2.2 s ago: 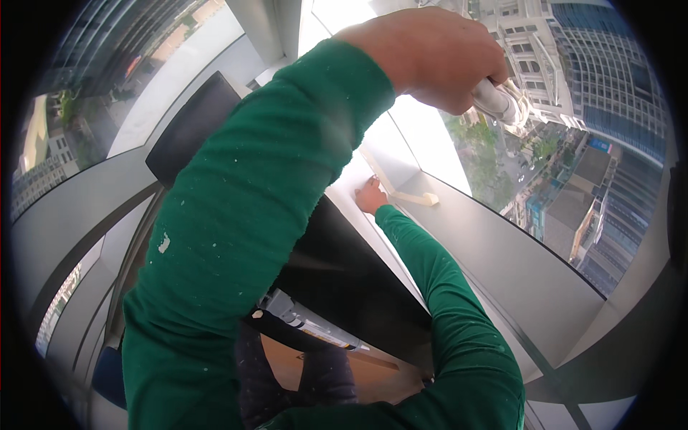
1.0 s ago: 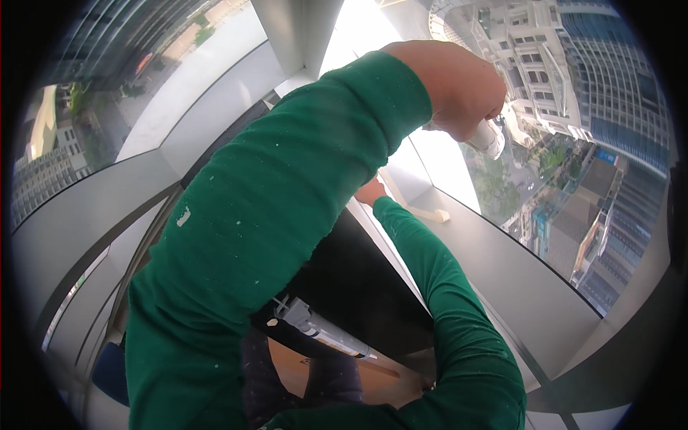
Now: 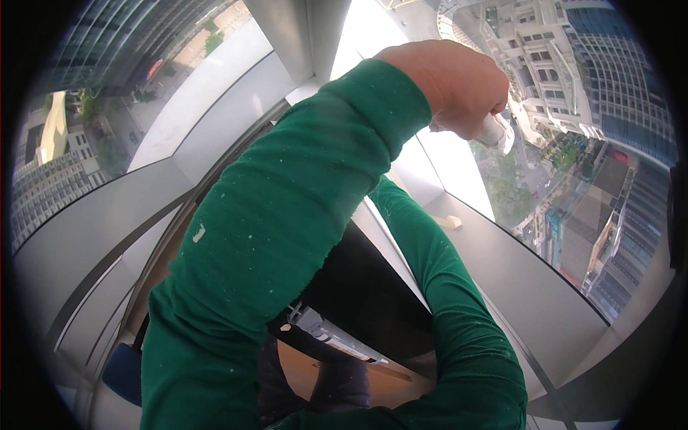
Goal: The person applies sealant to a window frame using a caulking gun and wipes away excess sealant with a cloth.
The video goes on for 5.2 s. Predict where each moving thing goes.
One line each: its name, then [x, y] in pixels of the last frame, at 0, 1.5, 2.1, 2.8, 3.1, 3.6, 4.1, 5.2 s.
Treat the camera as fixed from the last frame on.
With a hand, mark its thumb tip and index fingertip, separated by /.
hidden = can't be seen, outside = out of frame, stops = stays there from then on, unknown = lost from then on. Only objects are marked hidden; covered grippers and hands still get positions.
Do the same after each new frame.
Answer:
crumpled white cloth: [496, 133] [469, 79] [428, 39] [420, 92] [413, 88] [396, 58] [468, 84] hidden
left hand: [458, 124]/[475, 112] [449, 74]/[449, 65] [406, 41]/[398, 46] [456, 89]/[431, 71] [441, 89]/[428, 75] [390, 65]/[389, 63] [460, 34]/[471, 33] [364, 26]/[369, 34]
right hand: [345, 158]/[362, 139] [339, 155]/[360, 139] [382, 127]/[411, 99] [402, 149]/[446, 88] [397, 159]/[422, 97] [388, 162]/[391, 103] [449, 181]/[473, 81] [344, 151]/[386, 81]

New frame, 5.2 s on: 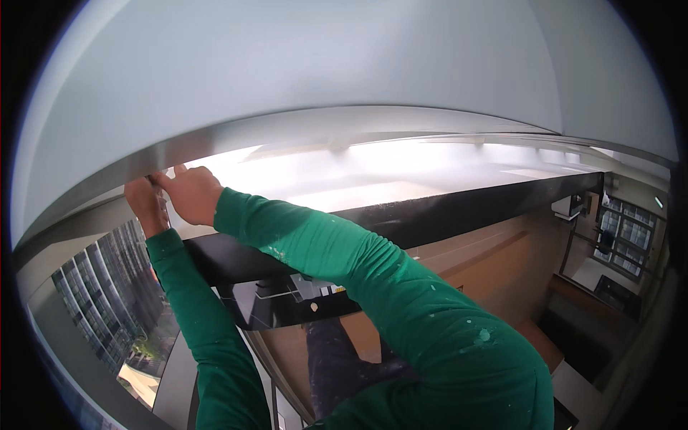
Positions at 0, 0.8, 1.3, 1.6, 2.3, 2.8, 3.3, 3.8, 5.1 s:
crumpled white cloth: hidden [138, 218] [341, 332] [451, 324] [524, 332] [543, 329] [573, 309] [598, 276] [609, 262]
left hand: [140, 165]/[147, 160] [149, 233]/[144, 217] [341, 358]/[322, 318] [458, 344]/[436, 311] [520, 341]/[516, 318] [529, 353]/[537, 334] [561, 331]/[568, 313] [598, 283]/[596, 270] [611, 263]/[606, 265]
right hand: [187, 210]/[163, 171] [175, 272]/[148, 247] [375, 318]/[332, 328] [474, 327]/[431, 337] [504, 373]/[519, 342] [529, 355]/[523, 341] [564, 334]/[554, 319] [590, 303]/[590, 280] [603, 288]/[603, 284]

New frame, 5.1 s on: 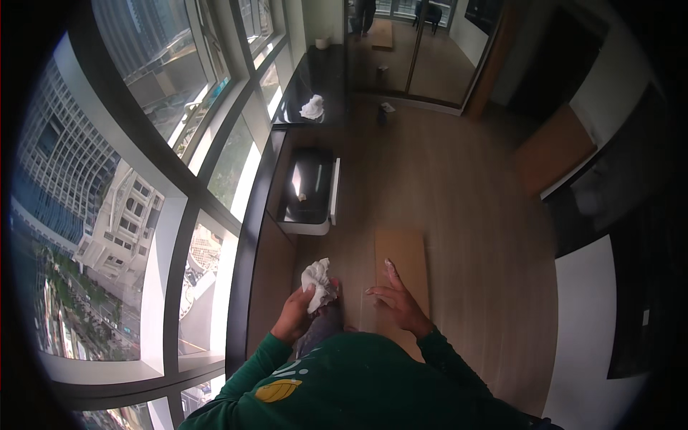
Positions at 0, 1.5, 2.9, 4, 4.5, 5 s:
crumpled white cloth: [318, 283] [381, 73] [363, 54] [315, 58] stops
left hand: [314, 287]/[327, 285] [382, 77]/[385, 78] [362, 56]/[366, 60] [295, 90]/[289, 92] stops
right hand: [372, 302]/[367, 293] [386, 71]/[379, 67] [368, 53]/[357, 50] [312, 56]/[312, 53] stops

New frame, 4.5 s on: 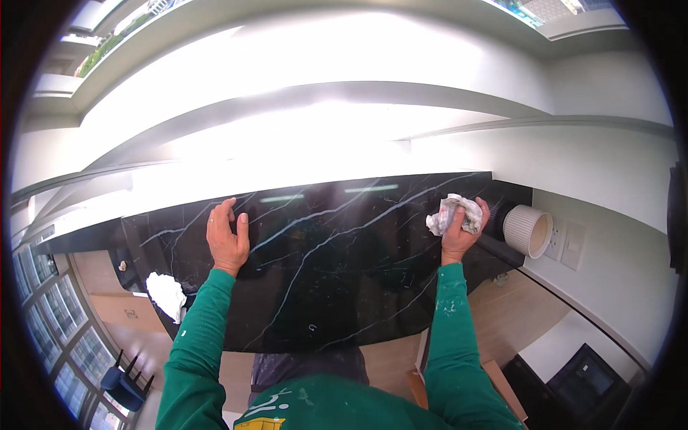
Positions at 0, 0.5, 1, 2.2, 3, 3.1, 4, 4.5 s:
crumpled white cloth: [454, 215] [458, 217] [459, 214] [461, 211] [383, 254] [360, 268] [193, 363] [184, 349]
left hand: [241, 215]/[233, 201] [246, 214]/[238, 200] [249, 212]/[240, 201] [250, 209]/[239, 197] [236, 226]/[234, 212] [237, 232]/[239, 218] [199, 367]/[195, 352] [189, 357]/[189, 344]
right hand: [459, 206]/[476, 198] [470, 208]/[479, 198] [471, 204]/[477, 194] [474, 199]/[482, 190] [406, 232]/[401, 217] [379, 244]/[372, 231] [195, 351]/[191, 338] [166, 350]/[170, 333]

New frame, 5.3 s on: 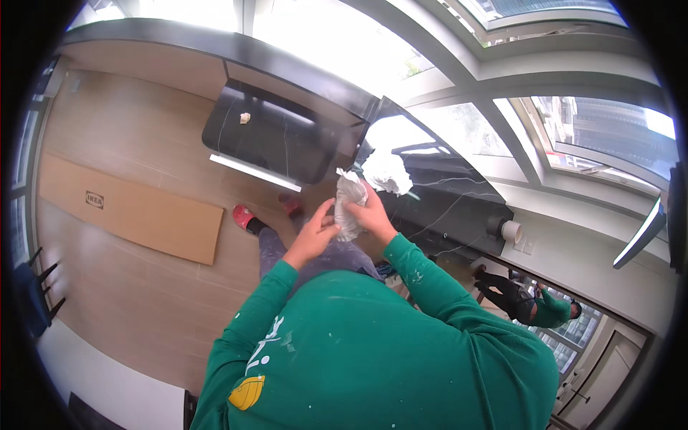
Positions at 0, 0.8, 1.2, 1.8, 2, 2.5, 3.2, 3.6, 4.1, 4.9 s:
crumpled white cloth: [349, 202] [392, 166] [385, 161] [385, 161] hidden hidden hidden hidden hidden hidden
left hand: [337, 228]/[331, 201] [234, 187]/[238, 182] [177, 124]/[222, 124] [151, 276]/[158, 280] [173, 286]/[179, 294] [54, 190]/[59, 190] [83, 209]/[83, 210] [43, 192]/[48, 195] [32, 165]/[37, 162] unknown
right hand: [345, 204]/[350, 180] [382, 180]/[409, 159] [348, 91]/[301, 83] [230, 153]/[240, 141] [239, 117]/[248, 108] [146, 87]/[155, 86] unknown

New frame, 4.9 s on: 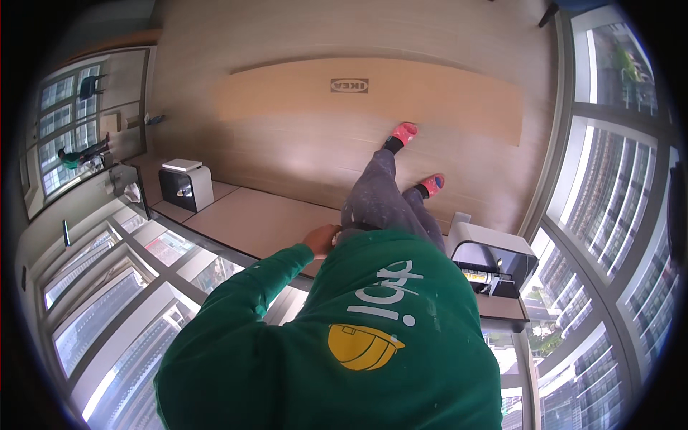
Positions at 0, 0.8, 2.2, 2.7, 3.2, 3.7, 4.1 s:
caulking gun with sealant tube: [483, 278] [483, 278] [483, 278] [483, 278] [473, 275] [472, 270] [482, 254]
left hand: [343, 246]/[344, 235] [332, 257]/[331, 255] [324, 238]/[318, 238] [370, 225]/[371, 220] [370, 235]/[363, 232] [343, 212]/[336, 212] [341, 226]/[336, 227]
right hand: [440, 279]/[445, 270] [433, 212]/[437, 204] [448, 239]/[452, 237] [446, 271]/[452, 270] [474, 292]/[487, 289] [477, 285]/[485, 284] [479, 286]/[480, 289]

